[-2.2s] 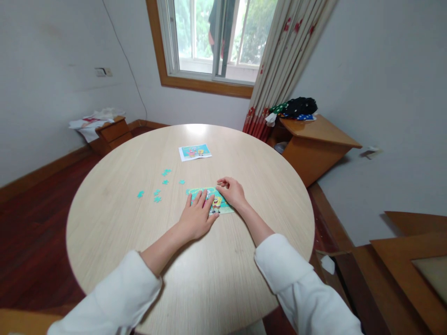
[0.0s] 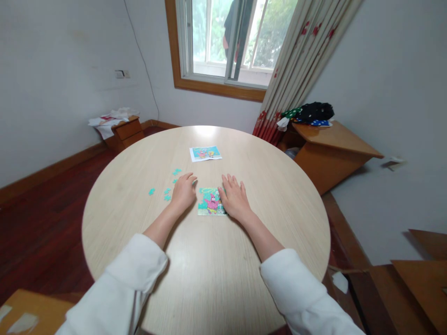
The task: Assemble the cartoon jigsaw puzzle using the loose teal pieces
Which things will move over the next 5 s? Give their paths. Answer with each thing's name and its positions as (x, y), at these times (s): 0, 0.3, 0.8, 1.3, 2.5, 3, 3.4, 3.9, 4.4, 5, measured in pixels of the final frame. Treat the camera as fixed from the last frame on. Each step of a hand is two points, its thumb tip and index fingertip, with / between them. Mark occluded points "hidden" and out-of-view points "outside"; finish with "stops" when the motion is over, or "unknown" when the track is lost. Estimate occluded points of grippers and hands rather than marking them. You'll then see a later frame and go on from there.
teal puzzle piece: (167, 192) (167, 192) (167, 192) (167, 192) (167, 192) (167, 192) (167, 192) (169, 189) (169, 188) (161, 178)
right hand: (220, 189)/(223, 177) (235, 182)/(236, 172) (242, 179)/(242, 172) (240, 181)/(238, 175) (238, 183)/(236, 178) stops

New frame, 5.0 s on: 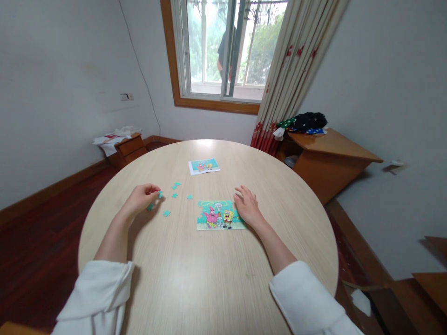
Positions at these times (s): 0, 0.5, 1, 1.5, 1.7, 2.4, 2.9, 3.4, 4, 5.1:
teal puzzle piece: (160, 194) (159, 190) (194, 194) (215, 204) (235, 198) (234, 202) (234, 201) (233, 202) (234, 202) hidden
left hand: (163, 193)/(161, 193) (161, 189)/(158, 189) (197, 191)/(191, 191) (218, 203)/(212, 205) (217, 205)/(217, 208) (231, 230)/(229, 212) unknown
right hand: (236, 196)/(233, 190) (235, 196)/(233, 190) (231, 195)/(222, 192) (217, 204)/(214, 204) (233, 194)/(231, 195) (233, 200)/(231, 201) (233, 199)/(231, 201) (233, 200)/(231, 201) (236, 195)/(233, 195) (234, 197)/(231, 199)

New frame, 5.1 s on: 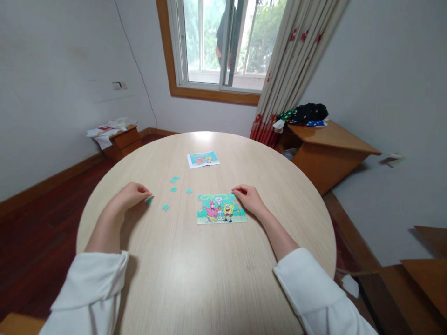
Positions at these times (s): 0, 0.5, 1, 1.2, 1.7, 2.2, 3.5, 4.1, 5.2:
teal puzzle piece: (149, 199) (150, 199) (156, 191) (161, 189) stops
left hand: (153, 194)/(149, 197) (150, 204)/(150, 200) (157, 193)/(157, 192) (162, 190)/(162, 189) (163, 188)/(164, 185) (163, 188)/(165, 184) (164, 183)/(166, 185) (159, 187)/(165, 184) (166, 186)/(170, 186)

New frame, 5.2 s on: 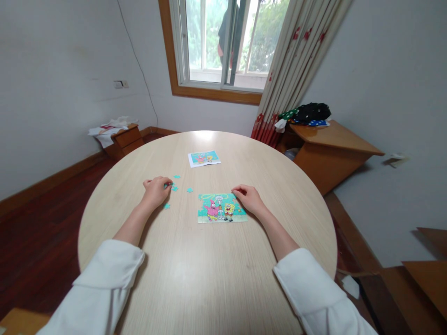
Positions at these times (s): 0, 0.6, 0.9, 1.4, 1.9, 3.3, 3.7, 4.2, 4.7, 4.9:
teal puzzle piece: (189, 190) (189, 190) (189, 190) (189, 190) (189, 190) (188, 190) (190, 190) (205, 195) (214, 201) (234, 192)
left hand: (169, 185)/(173, 185) (172, 188)/(177, 187) (175, 191)/(176, 190) (176, 192)/(174, 192) (183, 187)/(183, 189) (187, 190)/(191, 190) (190, 191)/(195, 191) (209, 197)/(204, 192) (216, 200)/(209, 194) (214, 198)/(208, 198)
right hand: (233, 191)/(231, 193) (234, 191)/(231, 194) (234, 191)/(231, 193) (237, 187)/(233, 187) (236, 188)/(233, 188) (233, 197)/(231, 194) (233, 197)/(231, 194) (226, 192)/(221, 189) (215, 204)/(211, 200) (233, 194)/(229, 189)

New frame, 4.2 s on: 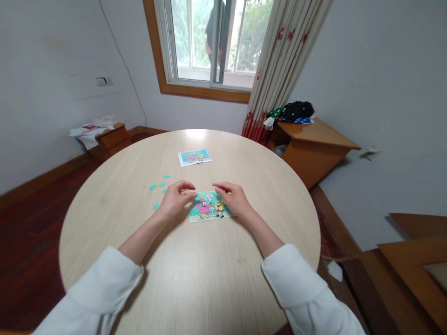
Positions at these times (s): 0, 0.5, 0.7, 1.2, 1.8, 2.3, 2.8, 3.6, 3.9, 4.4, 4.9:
teal puzzle piece: (195, 193) (204, 198) (224, 188) (226, 191) (227, 191) (227, 190) (228, 191) (226, 192) hidden hidden hidden
left hand: (198, 194)/(194, 190) (206, 197)/(198, 191) (204, 195)/(198, 195) (199, 204)/(202, 202) (202, 211)/(202, 203) (203, 211)/(203, 203) (202, 210)/(202, 202) (159, 181)/(158, 185) (145, 181)/(146, 184) (151, 189)/(151, 189) (155, 184)/(153, 183)
right hand: (216, 188)/(211, 186) (205, 201)/(201, 197) (223, 190)/(220, 185) (227, 189)/(225, 189) (228, 190)/(225, 190) (228, 190)/(226, 189) (228, 189)/(227, 187) stops

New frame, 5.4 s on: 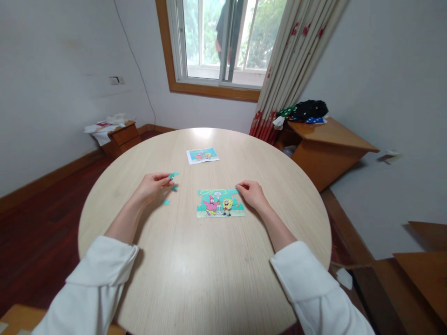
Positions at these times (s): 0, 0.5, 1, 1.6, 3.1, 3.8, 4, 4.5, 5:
teal puzzle piece: (171, 177) (165, 185) hidden hidden (166, 187) stops
teal puzzle piece: (175, 189) (175, 189) (175, 188) (175, 187) (234, 188) (237, 194) stops
left hand: (174, 177)/(172, 176) (163, 183)/(164, 185) (176, 188)/(175, 187) (177, 189)/(176, 188) (207, 188)/(202, 195) (205, 195)/(200, 199) (214, 214)/(217, 208) stops

